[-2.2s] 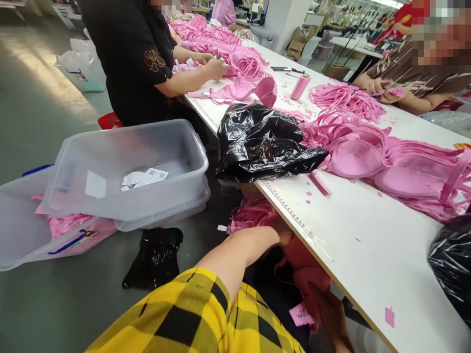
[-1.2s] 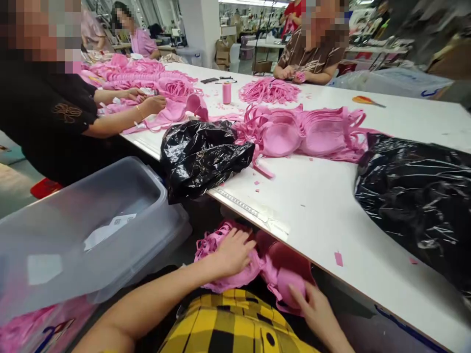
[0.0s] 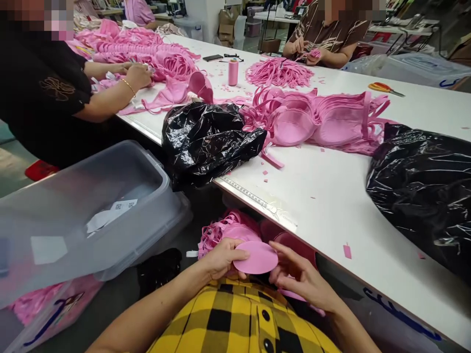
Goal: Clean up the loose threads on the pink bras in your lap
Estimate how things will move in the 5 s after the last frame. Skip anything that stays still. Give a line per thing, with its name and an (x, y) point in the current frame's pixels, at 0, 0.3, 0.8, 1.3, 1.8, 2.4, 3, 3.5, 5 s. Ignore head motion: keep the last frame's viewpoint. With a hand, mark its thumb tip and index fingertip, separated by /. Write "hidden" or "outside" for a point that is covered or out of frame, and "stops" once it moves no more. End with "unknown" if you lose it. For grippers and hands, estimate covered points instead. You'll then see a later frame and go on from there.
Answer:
pink oval bra pad: (255, 258) (256, 262) (252, 258) (255, 255) (259, 253) (259, 251) (255, 262) (235, 270) hidden
pink bra: (261, 240) (261, 240) (261, 240) (261, 240) (261, 240) (261, 240) (261, 240) (261, 240) (255, 251)
left hand: (255, 255)/(255, 257) (256, 260)/(256, 260) (256, 261)/(259, 264) (262, 263)/(255, 256) (262, 267)/(263, 255) (257, 252)/(262, 242) (253, 268)/(260, 267) (241, 267)/(242, 271) (213, 257)/(215, 262)
right hand: (273, 272)/(264, 240) (263, 277)/(254, 262) (260, 262)/(256, 263) (260, 263)/(258, 261) (268, 260)/(269, 266) (263, 258)/(255, 246) (262, 260)/(260, 258) (246, 263)/(240, 267) (229, 246)/(232, 256)

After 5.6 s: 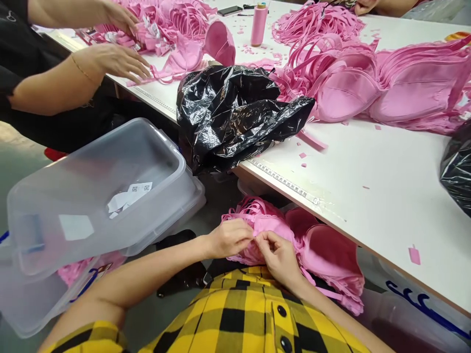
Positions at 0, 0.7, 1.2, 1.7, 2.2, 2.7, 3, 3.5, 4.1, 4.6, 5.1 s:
pink bra: (294, 245) (298, 248) (302, 247) (311, 244) (309, 246) (312, 242) (315, 247) (336, 264) (332, 273) (333, 278) (325, 269)
left hand: (253, 243)/(252, 247) (252, 242)/(258, 244) (249, 240)/(260, 242) (261, 243)/(264, 248) (266, 238)/(269, 242) (262, 237)/(261, 236) (262, 239)/(262, 241) (263, 249)/(265, 249) (270, 265)/(268, 259) (273, 265)/(267, 256) (263, 253)/(257, 251)
right hand: (258, 238)/(259, 248) (259, 242)/(258, 250) (261, 240)/(261, 248) (273, 237)/(272, 245) (270, 220)/(272, 232) (272, 229)/(268, 226) (266, 238)/(266, 245) (270, 246)/(271, 258) (275, 259)/(275, 270) (288, 274)/(283, 279) (293, 263)/(288, 274)

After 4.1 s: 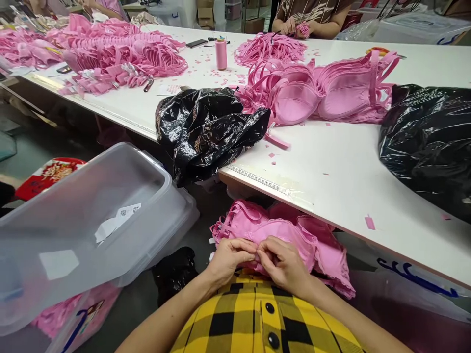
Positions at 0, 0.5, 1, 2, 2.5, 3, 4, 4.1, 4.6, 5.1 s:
pink bra: (291, 245) (292, 249) (284, 244) (288, 243) (288, 244) (284, 243) (282, 239) (285, 237) (289, 235) (290, 236)
left hand: (257, 258)/(255, 254) (260, 258)/(254, 252) (250, 249)/(245, 248) (261, 255)/(258, 254) (258, 248)/(255, 246) (254, 255)/(254, 258) (245, 261)/(254, 260) (244, 258)/(254, 259) (253, 247)/(251, 241) (256, 244)/(254, 239)
right hand: (260, 251)/(262, 262) (272, 263)/(269, 269) (276, 252)/(276, 265) (272, 264)/(280, 290) (276, 266)/(279, 285) (258, 252)/(261, 262) (254, 254)/(259, 264) (255, 253)/(258, 264) (257, 249)/(262, 260) (258, 247)/(261, 257)

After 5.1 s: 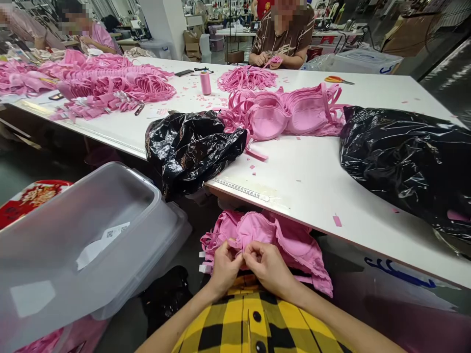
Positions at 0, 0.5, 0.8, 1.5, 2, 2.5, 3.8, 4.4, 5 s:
pink bra: (274, 240) (261, 245) (266, 257) (266, 254) (267, 256) (270, 256) (262, 255) (258, 252) (263, 256)
left hand: (245, 251)/(243, 246) (235, 252)/(230, 244) (247, 272)/(248, 264) (245, 269)/(248, 257) (248, 267)/(250, 257) unknown
right hand: (245, 253)/(249, 262) (266, 233)/(265, 212) (266, 245)/(267, 252) (274, 246)/(272, 249) (263, 256)/(257, 257) (248, 267)/(246, 272) (259, 258)/(257, 244) (259, 251)/(257, 234) (273, 250)/(271, 233)

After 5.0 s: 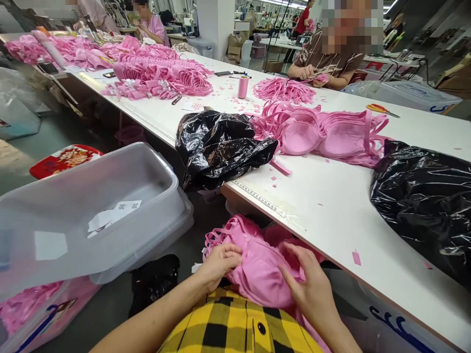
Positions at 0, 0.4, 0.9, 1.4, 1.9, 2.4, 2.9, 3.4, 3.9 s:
left hand: (246, 263)/(242, 256) (249, 278)/(245, 277) (247, 284)/(244, 278) (244, 268)/(239, 262) (250, 271)/(246, 262) (246, 279)/(240, 277) (247, 276)/(242, 279) (237, 269)/(245, 268) (235, 263)/(239, 270)
right hand: (280, 267)/(281, 249) (252, 278)/(244, 279) (249, 284)/(250, 294) (257, 284)/(253, 285) (256, 280)/(255, 287) (252, 277)/(254, 282) (250, 274)/(248, 269) (246, 262)/(251, 268) (244, 265)/(245, 266)

